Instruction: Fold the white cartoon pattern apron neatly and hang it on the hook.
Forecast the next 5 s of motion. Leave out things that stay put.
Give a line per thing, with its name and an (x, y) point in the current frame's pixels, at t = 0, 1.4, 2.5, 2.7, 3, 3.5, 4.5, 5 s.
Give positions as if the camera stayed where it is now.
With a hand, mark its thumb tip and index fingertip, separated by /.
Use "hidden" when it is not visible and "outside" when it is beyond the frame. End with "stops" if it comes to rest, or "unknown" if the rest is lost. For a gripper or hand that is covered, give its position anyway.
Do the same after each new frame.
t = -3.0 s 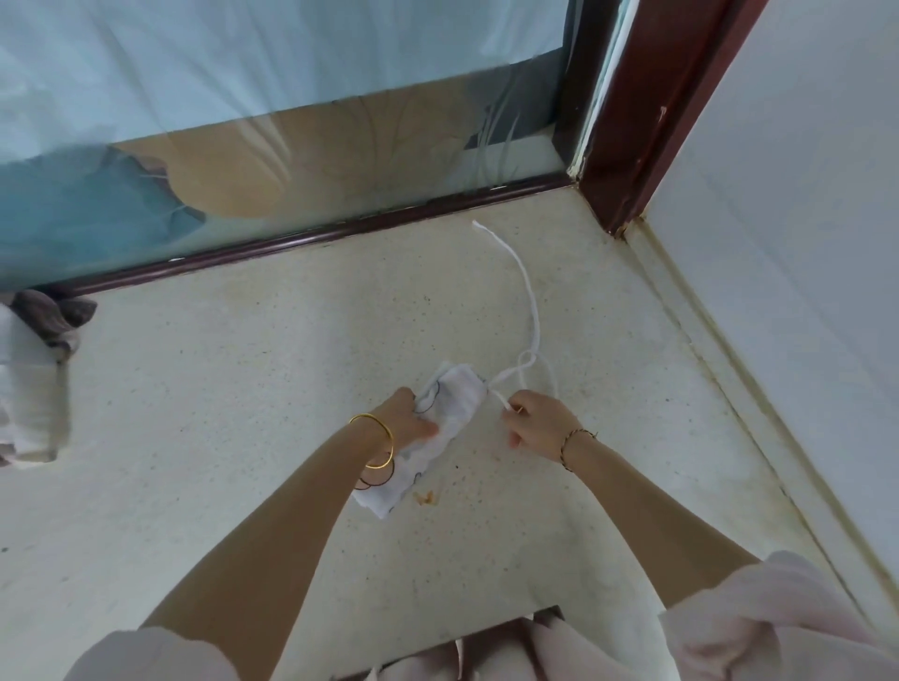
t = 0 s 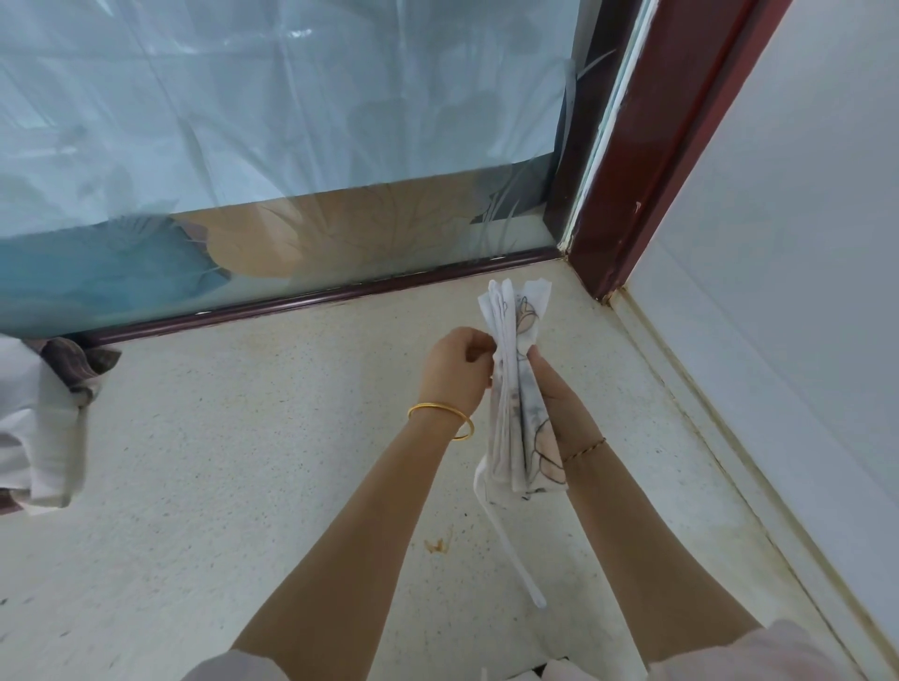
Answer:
white cartoon pattern apron: (517, 393) (507, 393) (486, 432) (493, 439) (495, 398) (481, 400) (495, 534) (466, 545)
left hand: (483, 349)/(494, 344) (478, 341)/(485, 369) (471, 410)/(474, 407) (478, 410)/(491, 403) (484, 392)/(493, 388) (474, 374)/(451, 378) (471, 475)/(503, 461) (494, 490)/(500, 485)
right hand: (524, 348)/(500, 355) (519, 349)/(500, 361) (501, 399)/(514, 383) (493, 384)/(503, 380) (504, 383)/(504, 374) (496, 383)/(499, 393) (485, 491)/(493, 501) (497, 473)/(508, 467)

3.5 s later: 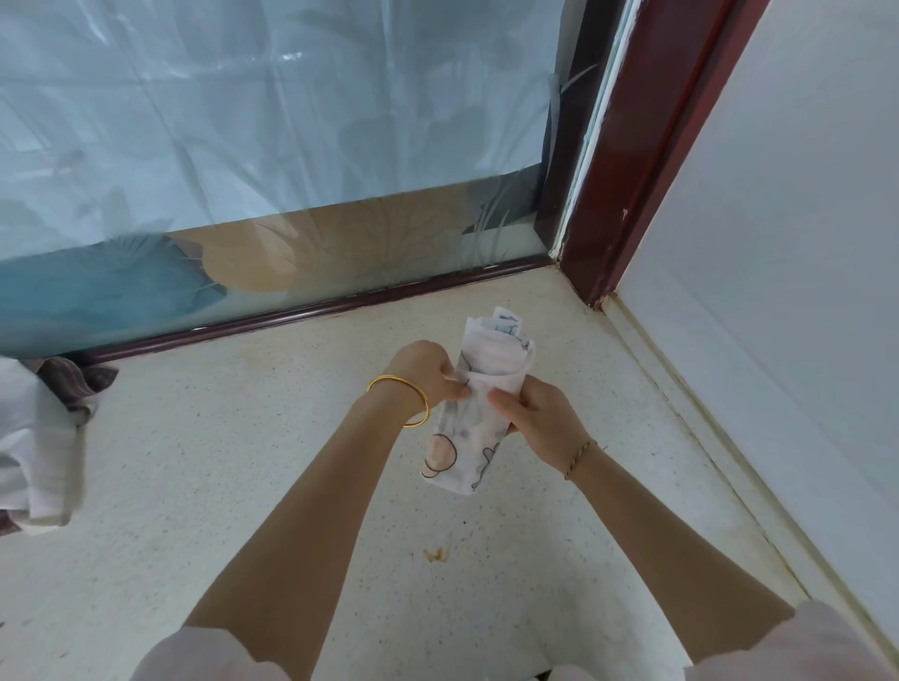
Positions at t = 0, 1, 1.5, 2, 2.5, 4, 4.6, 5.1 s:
white cartoon pattern apron: (476, 407) (493, 541) (465, 553) (465, 547) (492, 539) (484, 539) (463, 529) (474, 523)
left hand: (468, 382)/(446, 387) (468, 482)/(500, 467) (492, 497)/(498, 491) (486, 481)/(486, 489) (488, 465)/(485, 477) (488, 463)/(488, 458) (487, 461)/(488, 457) (472, 458)/(476, 455)
right hand: (490, 390)/(494, 400) (483, 498)/(491, 508) (494, 480)/(505, 473) (500, 483)/(498, 469) (522, 458)/(522, 453) (486, 469)/(485, 462) (485, 467)/(483, 471) (490, 455)/(482, 458)

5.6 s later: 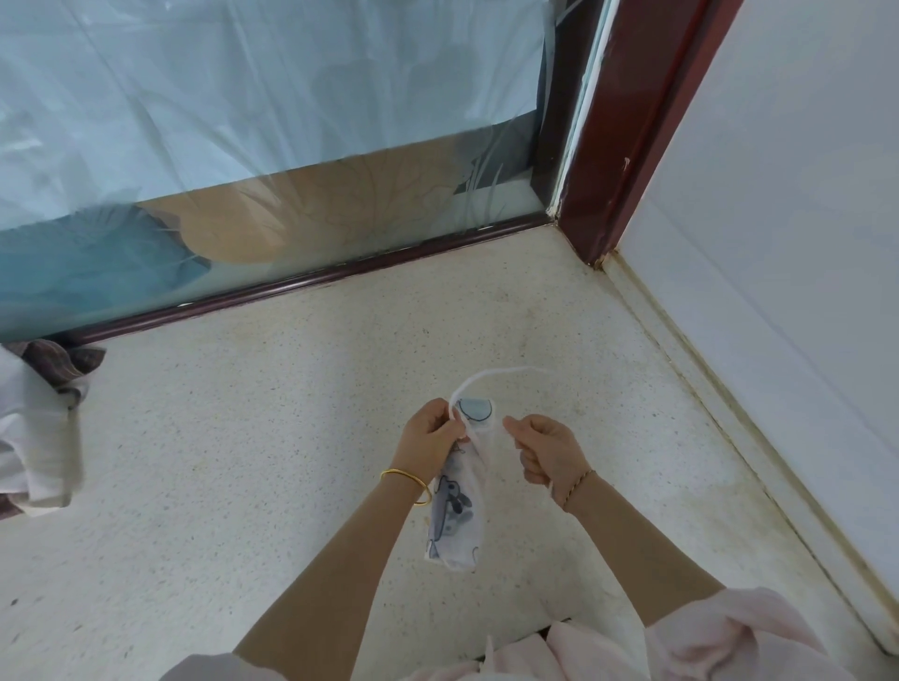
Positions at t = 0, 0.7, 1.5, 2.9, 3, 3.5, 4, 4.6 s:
white cartoon pattern apron: (459, 484) (462, 494) (473, 498) (470, 482) (470, 483) (497, 423) (677, 287) hidden
left hand: (463, 421)/(458, 429) (455, 418)/(451, 409) (464, 440)/(474, 447) (431, 456)/(430, 477) (428, 459)/(429, 477) (500, 409)/(485, 363) (726, 258)/(698, 229) unknown
right hand: (506, 419)/(531, 441) (485, 451)/(507, 463) (500, 453)/(501, 459) (523, 444)/(521, 457) (529, 446)/(525, 456) (532, 389)/(531, 399) (816, 254)/(830, 223) unknown

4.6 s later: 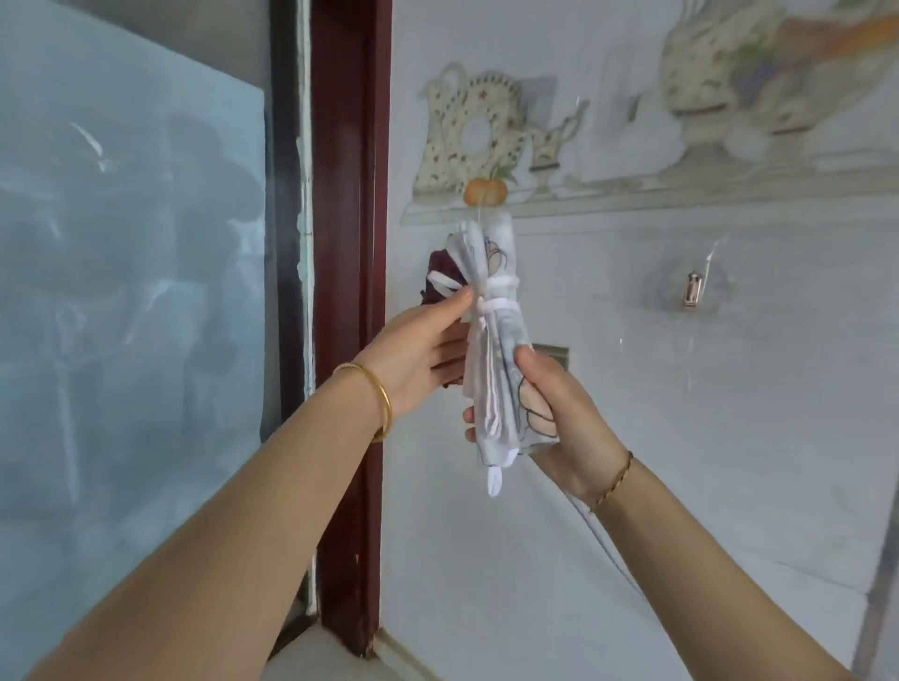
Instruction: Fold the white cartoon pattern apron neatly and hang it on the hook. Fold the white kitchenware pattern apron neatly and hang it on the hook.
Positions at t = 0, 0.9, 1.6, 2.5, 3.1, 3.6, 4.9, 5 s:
white cartoon pattern apron: (497, 344) (484, 172) (503, 135) (526, 193) hidden hidden hidden hidden
left hand: (479, 292)/(499, 311) (484, 202)/(482, 178) (495, 175)/(482, 146) (471, 274)/(483, 255) outside unknown
right hand: (507, 349)/(474, 378) (517, 265)/(521, 184) (516, 199)/(536, 130) (504, 313)/(504, 268) outside unknown

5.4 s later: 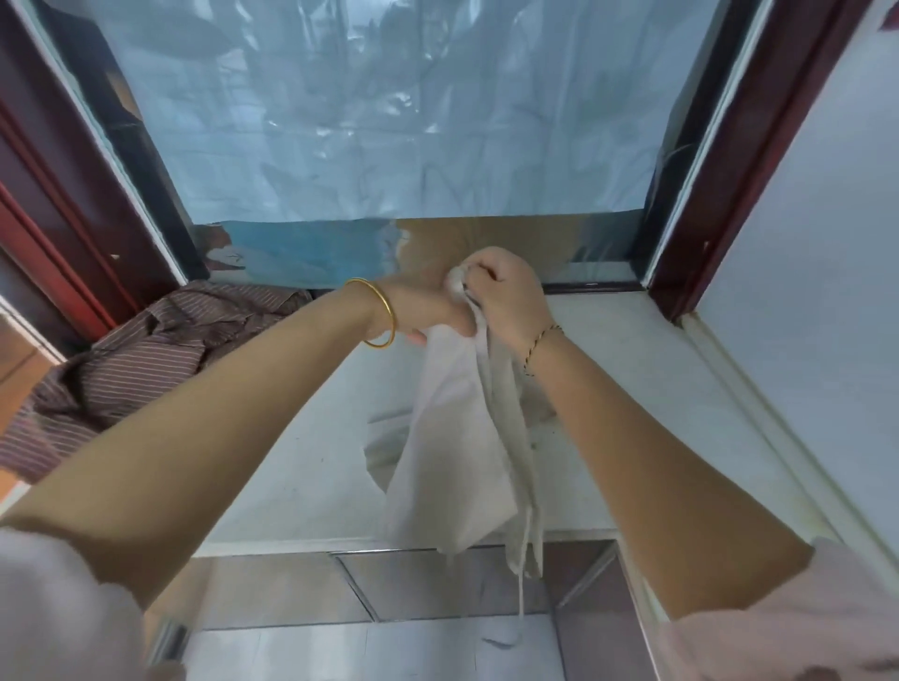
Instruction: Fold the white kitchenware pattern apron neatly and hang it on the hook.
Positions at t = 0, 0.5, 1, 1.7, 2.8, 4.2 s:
white kitchenware pattern apron: (461, 428) (413, 478) (400, 454) (410, 472) outside (354, 667)
left hand: (476, 330)/(484, 307) (409, 321)/(416, 326) (424, 287)/(414, 299) (403, 338)/(418, 353) unknown
right hand: (472, 269)/(459, 277) (453, 318)/(452, 318) (459, 419)/(457, 415) (499, 353)/(487, 399) outside (531, 503)/(539, 497)

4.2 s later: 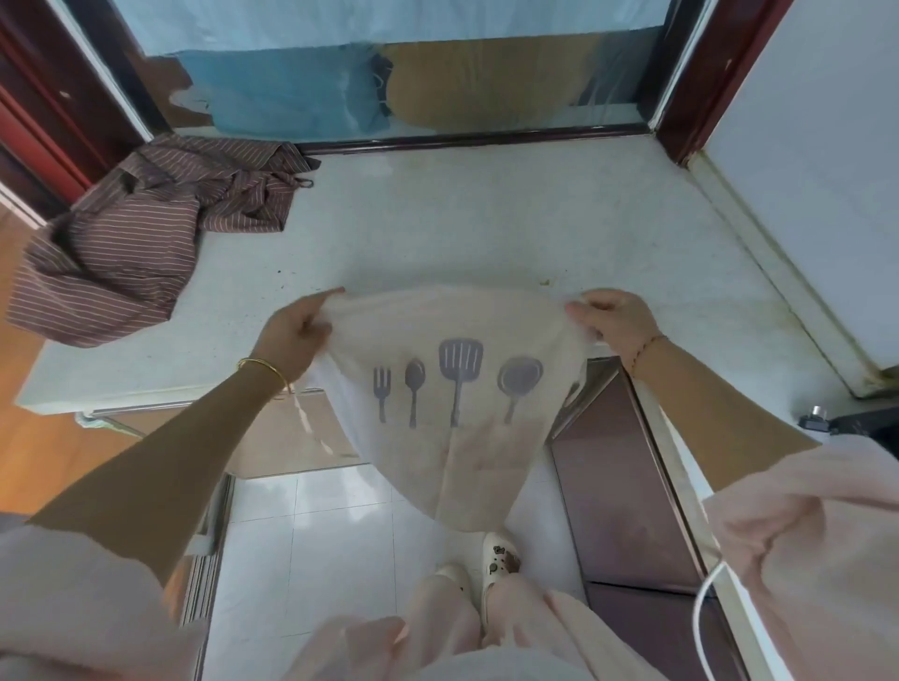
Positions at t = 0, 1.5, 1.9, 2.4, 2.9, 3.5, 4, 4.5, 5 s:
white kitchenware pattern apron: (452, 393) (515, 158) (535, 237) (516, 247) (511, 241) (514, 244) (534, 221) (537, 212) (543, 245)
left hand: (319, 321)/(336, 287) (574, 63)/outside (528, 231)/(516, 195) (508, 220)/(492, 198) (509, 254)/(507, 234) (535, 367)/(535, 335) (530, 293)/(528, 293) (530, 257)/(526, 256) (487, 310)/(492, 313)
right hand: (567, 302)/(571, 300) (670, 169)/(697, 116) (619, 217)/(631, 183) (535, 251)/(547, 226) (551, 242)/(559, 217) (595, 311)/(574, 311) (610, 319)/(591, 300) (609, 301)/(608, 255) (632, 292)/(618, 293)

